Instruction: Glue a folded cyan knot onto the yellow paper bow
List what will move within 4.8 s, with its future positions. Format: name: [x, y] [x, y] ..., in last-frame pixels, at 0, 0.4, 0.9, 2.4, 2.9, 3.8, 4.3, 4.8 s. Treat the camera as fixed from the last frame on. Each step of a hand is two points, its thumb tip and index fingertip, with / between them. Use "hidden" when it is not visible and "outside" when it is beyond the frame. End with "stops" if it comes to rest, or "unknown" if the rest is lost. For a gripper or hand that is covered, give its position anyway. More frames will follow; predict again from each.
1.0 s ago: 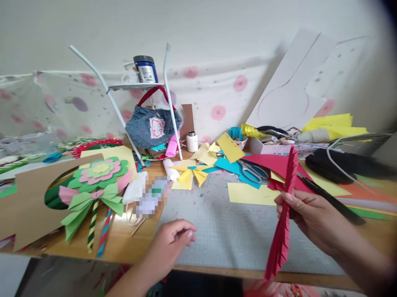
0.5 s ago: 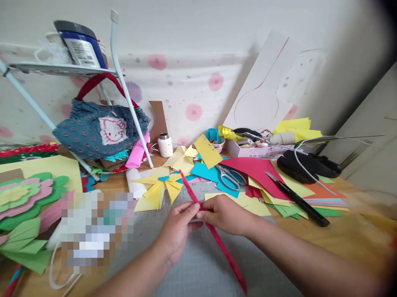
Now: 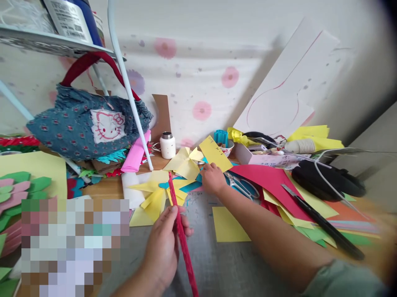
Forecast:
red pleated paper strip: [182, 233] [178, 228] [179, 234] [192, 252] [189, 247] [188, 237] [190, 237] [188, 250]
clear tape roll with white core: hidden hidden hidden [207, 218] [202, 215] [212, 239] [214, 240] [220, 264]
left hand: [181, 204]/[184, 210] [175, 203]/[179, 208] [181, 204]/[184, 207] [205, 225]/[201, 228] [202, 221]/[195, 224] [204, 229]/[197, 225] [204, 229]/[199, 226] [208, 238]/[205, 238]
right hand: [199, 178]/[200, 172] [184, 172]/[185, 167] [188, 176]/[188, 170] [214, 239]/[217, 235] [247, 209]/[253, 222] [223, 253]/[226, 253] [225, 257]/[230, 255] [227, 254]/[233, 248]

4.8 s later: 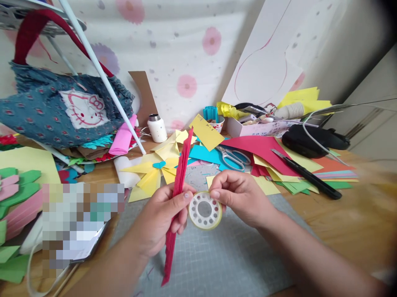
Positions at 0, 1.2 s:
left hand: [193, 191]/[193, 196] [199, 200]/[193, 203]
right hand: [209, 199]/[217, 196] [209, 223]/[221, 198]

